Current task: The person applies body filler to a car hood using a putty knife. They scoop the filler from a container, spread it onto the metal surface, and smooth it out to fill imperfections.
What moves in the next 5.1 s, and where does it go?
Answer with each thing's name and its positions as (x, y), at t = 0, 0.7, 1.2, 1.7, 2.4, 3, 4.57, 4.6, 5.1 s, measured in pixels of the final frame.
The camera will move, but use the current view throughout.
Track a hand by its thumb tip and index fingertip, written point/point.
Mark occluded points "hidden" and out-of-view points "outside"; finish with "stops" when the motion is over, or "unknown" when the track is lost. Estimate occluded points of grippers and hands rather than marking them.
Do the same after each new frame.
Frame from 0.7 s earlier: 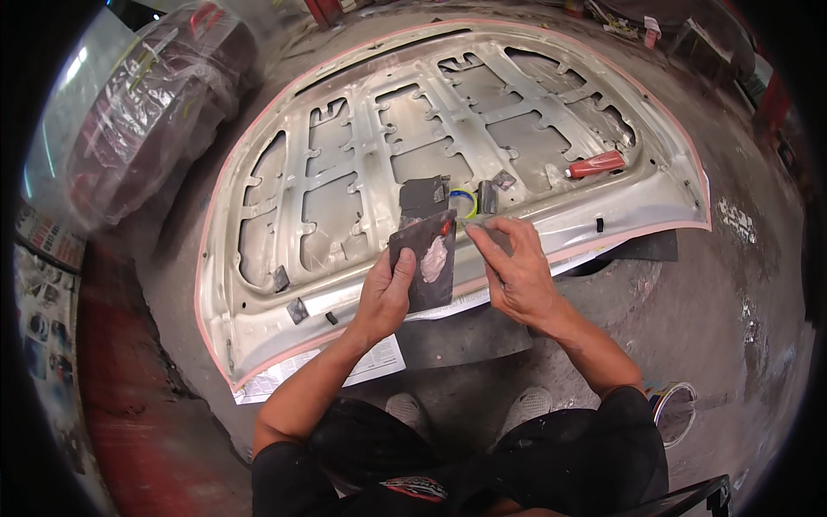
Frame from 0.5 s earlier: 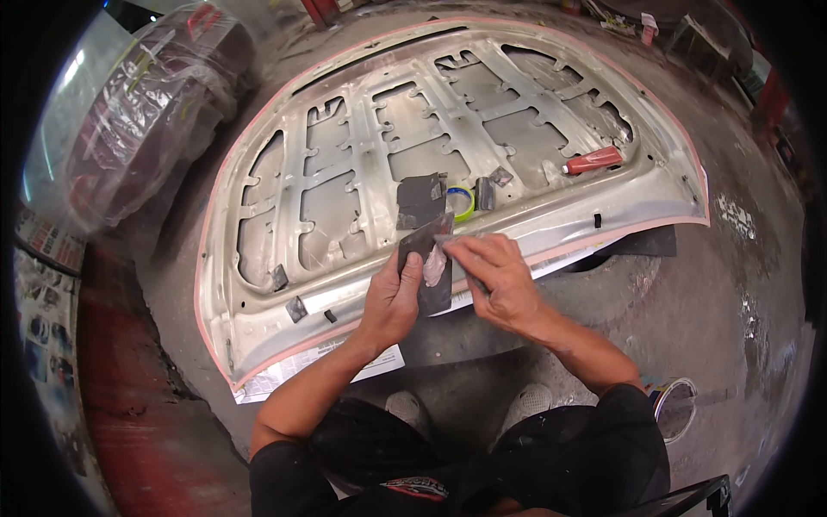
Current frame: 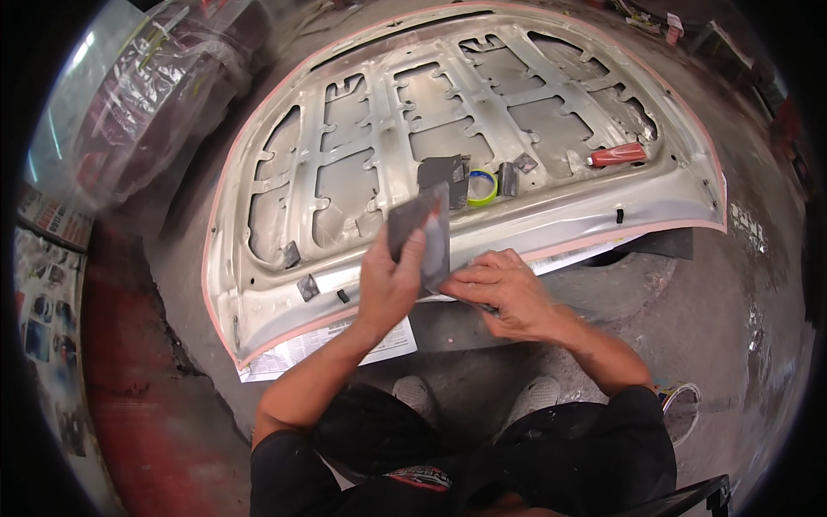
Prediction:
rectangular metal mixing plate: (421, 237) (436, 254) (453, 263) (460, 257) (459, 261) (453, 252) (456, 261) (459, 264) (446, 246)
flat metal putty spreader: (470, 292) (535, 231) (519, 255) (535, 260) (556, 272) (495, 286) (553, 273) (549, 266) (507, 297)
left hand: (414, 224)/(415, 208) (427, 236)/(433, 219) (444, 241)/(451, 228) (451, 238)/(455, 220) (445, 237)/(455, 224) (452, 241)/(451, 222) (451, 245)/(458, 231) (456, 248)/(462, 232) (440, 232)/(437, 209)
right hand: (492, 307)/(452, 287) (547, 262)/(509, 232) (538, 307)/(489, 262) (553, 300)/(509, 254) (555, 313)/(528, 272) (517, 318)/(475, 284) (555, 307)/(524, 265) (556, 300)/(524, 256) (530, 327)/(488, 296)

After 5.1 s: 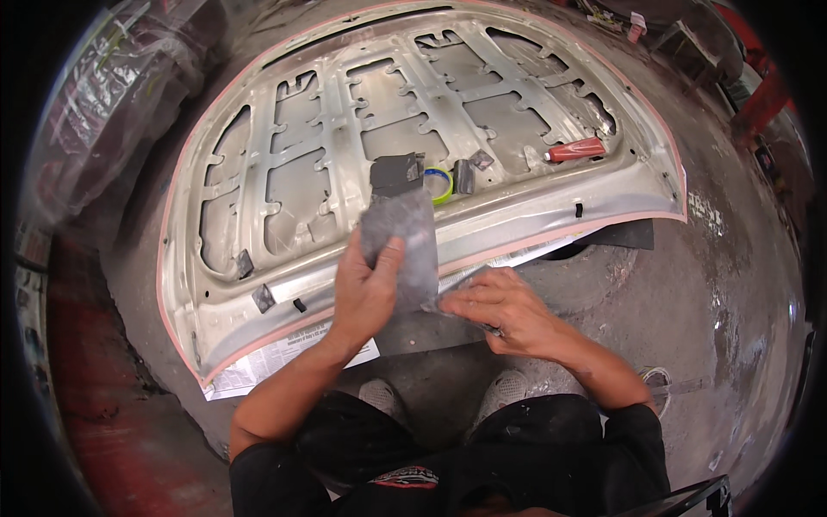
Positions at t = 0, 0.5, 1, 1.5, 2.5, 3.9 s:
rectangular metal mixing plate: (402, 252) (421, 270) (421, 267) (408, 257) (431, 272) (417, 275)
flat metal putty spreader: (468, 300) (510, 256) (485, 274) (519, 259) (475, 250) (482, 273)
left hand: (394, 239)/(390, 214) (410, 246)/(415, 229) (414, 247)/(419, 230) (397, 240)/(399, 220) (421, 254)/(431, 236) (411, 254)/(412, 229)
right hand: (493, 328)/(448, 301) (507, 292)/(479, 262) (516, 312)/(459, 275) (521, 284)/(496, 247) (499, 290)/(465, 253) (523, 302)/(461, 280)

